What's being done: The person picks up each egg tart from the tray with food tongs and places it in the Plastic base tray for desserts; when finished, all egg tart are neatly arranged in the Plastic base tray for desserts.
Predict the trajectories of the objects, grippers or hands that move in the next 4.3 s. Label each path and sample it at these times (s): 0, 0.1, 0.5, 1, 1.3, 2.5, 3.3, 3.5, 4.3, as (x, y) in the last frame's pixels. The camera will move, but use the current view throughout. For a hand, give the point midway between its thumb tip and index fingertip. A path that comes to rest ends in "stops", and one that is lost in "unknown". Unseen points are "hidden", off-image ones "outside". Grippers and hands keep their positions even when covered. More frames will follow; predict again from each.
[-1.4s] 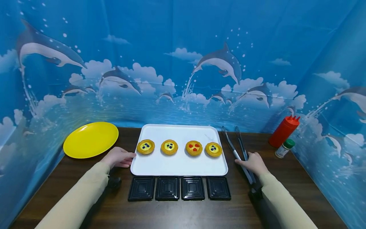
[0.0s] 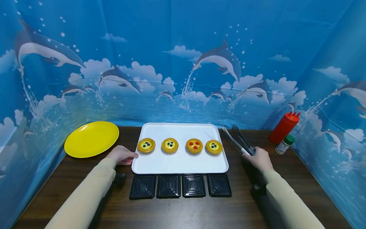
metal food tongs: (241, 142) (241, 143) (250, 143) (255, 154) (251, 162) (236, 157) (236, 157) (238, 158) (246, 176)
blueberry egg tart: (214, 147) (214, 147) (214, 147) (214, 147) (214, 147) (214, 147) (214, 147) (216, 147) (218, 162)
right hand: (244, 154) (245, 153) (254, 155) (263, 166) (259, 172) (244, 165) (244, 166) (246, 167) (256, 187)

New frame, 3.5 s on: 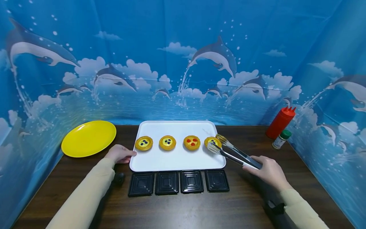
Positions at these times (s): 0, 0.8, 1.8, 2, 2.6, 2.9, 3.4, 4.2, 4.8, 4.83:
metal food tongs: (235, 154) (243, 172) (245, 190) (245, 191) (245, 192) (244, 192) (243, 190) (245, 180) (231, 158) (230, 157)
blueberry egg tart: (213, 144) (216, 158) (218, 175) stops
right hand: (243, 163) (253, 182) (257, 202) (257, 202) (255, 202) (254, 201) (252, 201) (253, 191) (239, 168) (238, 167)

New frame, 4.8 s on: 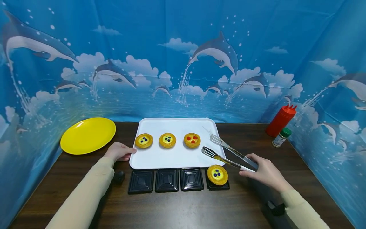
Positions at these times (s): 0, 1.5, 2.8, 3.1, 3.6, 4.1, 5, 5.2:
metal food tongs: (230, 155) (210, 147) (214, 149) (217, 155) (219, 167) (220, 180) (218, 184) (218, 184)
strawberry egg tart: (192, 141) (192, 141) (195, 141) (197, 146) (197, 157) (196, 170) (193, 175) (193, 175)
right hand: (239, 165) (218, 155) (222, 158) (226, 163) (229, 176) (230, 187) (228, 192) (228, 192)

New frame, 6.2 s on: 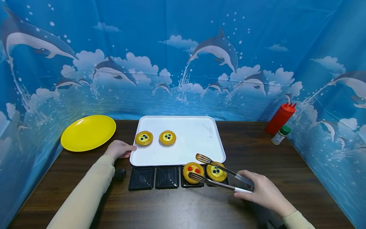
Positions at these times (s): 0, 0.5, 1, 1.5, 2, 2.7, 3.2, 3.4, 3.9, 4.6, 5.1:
metal food tongs: (221, 175) (221, 162) (212, 147) (204, 137) (198, 140) (190, 140) (189, 140) (189, 140) (195, 139) (202, 152) (201, 161)
blueberry egg tart: (168, 137) (168, 137) (168, 137) (168, 137) (168, 137) (168, 137) (167, 137) (167, 137) (172, 135) (176, 145) (173, 156)
right hand: (231, 184) (230, 171) (220, 155) (213, 144) (207, 145) (199, 145) (197, 144) (198, 144) (204, 144) (211, 157) (211, 167)

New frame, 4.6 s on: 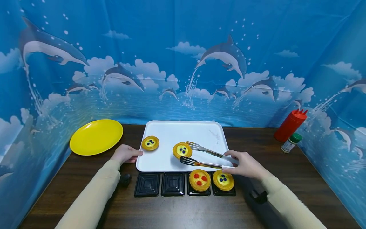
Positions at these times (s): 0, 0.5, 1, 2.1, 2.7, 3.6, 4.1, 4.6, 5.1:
metal food tongs: (209, 158) (208, 168) (206, 177) (203, 181) (205, 180) (207, 171) (204, 161) (198, 150) (193, 144)
blueberry egg tart: (182, 151) (179, 162) (175, 171) (173, 179) stops
right hand: (219, 164) (218, 174) (215, 182) (214, 185) (214, 185) (217, 176) (214, 166) (206, 156) (201, 148)

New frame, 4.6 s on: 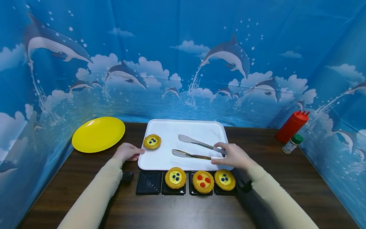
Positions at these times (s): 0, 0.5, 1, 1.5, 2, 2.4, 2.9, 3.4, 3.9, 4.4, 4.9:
metal food tongs: (200, 149) (195, 143) (191, 141) (184, 143) (178, 143) (174, 143) (173, 143) (176, 144) (180, 150) (180, 163) (179, 175)
blueberry egg tart: (152, 142) (152, 142) (152, 142) (152, 142) (152, 142) (152, 142) (152, 142) (154, 142) (157, 148) (153, 163) (151, 174)
right hand: (208, 156) (203, 148) (198, 145) (191, 146) (186, 146) (182, 145) (180, 146) (184, 147) (190, 154) (190, 166) (190, 177)

